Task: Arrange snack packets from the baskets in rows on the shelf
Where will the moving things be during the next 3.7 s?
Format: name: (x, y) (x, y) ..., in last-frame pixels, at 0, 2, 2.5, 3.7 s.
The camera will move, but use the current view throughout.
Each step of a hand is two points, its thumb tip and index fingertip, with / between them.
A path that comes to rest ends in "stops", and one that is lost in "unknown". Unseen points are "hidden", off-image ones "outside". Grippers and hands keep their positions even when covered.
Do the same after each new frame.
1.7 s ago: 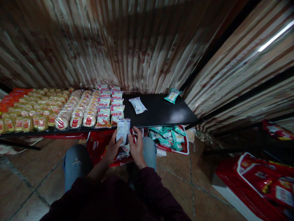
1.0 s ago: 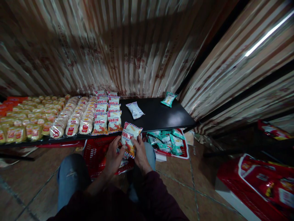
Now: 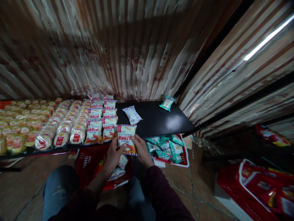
white and orange snack packet with striped edges: (127, 139) (131, 128) (131, 129) (131, 124)
left hand: (126, 144)/(123, 137) (129, 131)/(127, 130) (130, 131)/(127, 129) (129, 124)/(129, 125)

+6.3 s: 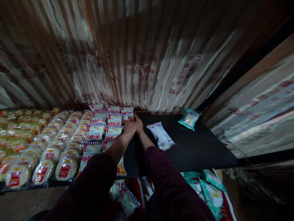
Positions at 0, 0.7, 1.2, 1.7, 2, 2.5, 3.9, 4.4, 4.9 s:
white and orange snack packet with striped edges: hidden hidden hidden hidden hidden (111, 193) (101, 197) (102, 211) (95, 214)
right hand: (131, 118)/(131, 114) (132, 121)/(133, 114) (136, 132)/(136, 124) (141, 156)/(136, 150) (135, 192)/(128, 180) (110, 218)/(109, 208) (118, 199)/(116, 196) (115, 199)/(112, 205) (107, 217)/(109, 217)

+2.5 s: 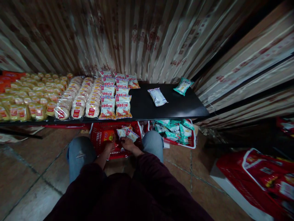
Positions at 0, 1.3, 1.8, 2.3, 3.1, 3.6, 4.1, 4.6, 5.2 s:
white and orange snack packet with striped edges: (122, 133) (116, 134) (118, 138) (114, 138) (116, 141) (118, 141) (116, 140) (117, 139) (117, 138)
right hand: (123, 143)/(121, 140) (127, 135)/(125, 135) (125, 134)/(124, 137) (121, 140)/(122, 141) (119, 140)/(119, 140) (122, 138)/(123, 140) (119, 141)/(120, 140) (120, 140)/(120, 139) (121, 139)/(121, 139)

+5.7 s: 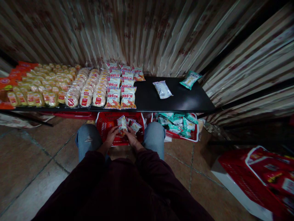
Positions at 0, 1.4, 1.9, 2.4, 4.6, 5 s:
white and orange snack packet with striped edges: (122, 125) (118, 128) (118, 128) (119, 127) (128, 134) (130, 134)
left hand: (119, 129)/(119, 127) (117, 131)/(118, 128) (117, 130)/(117, 128) (117, 130)/(118, 128) (126, 136)/(125, 133) (128, 139)/(128, 134)
right hand: (123, 130)/(124, 126) (124, 130)/(123, 128) (126, 129)/(125, 127) (124, 130)/(124, 127) (130, 131)/(129, 130) (132, 135)/(132, 130)

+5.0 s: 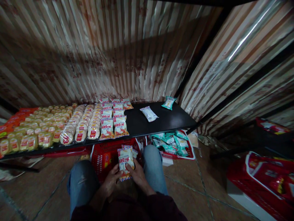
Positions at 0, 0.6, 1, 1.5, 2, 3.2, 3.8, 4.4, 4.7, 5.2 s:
white and orange snack packet with striped edges: (126, 163) (139, 148) (139, 133) (140, 122) (137, 114) (132, 107) (130, 106) stops
left hand: (124, 170)/(124, 163) (135, 154)/(136, 153) (137, 137)/(138, 140) (138, 127)/(136, 125) (136, 122)/(132, 117) (133, 115)/(130, 112) stops
right hand: (127, 164)/(128, 158) (141, 150)/(139, 145) (144, 137)/(143, 131) (144, 125)/(143, 122) (140, 117)/(141, 114) (135, 111)/(134, 108) (133, 110)/(134, 108) stops

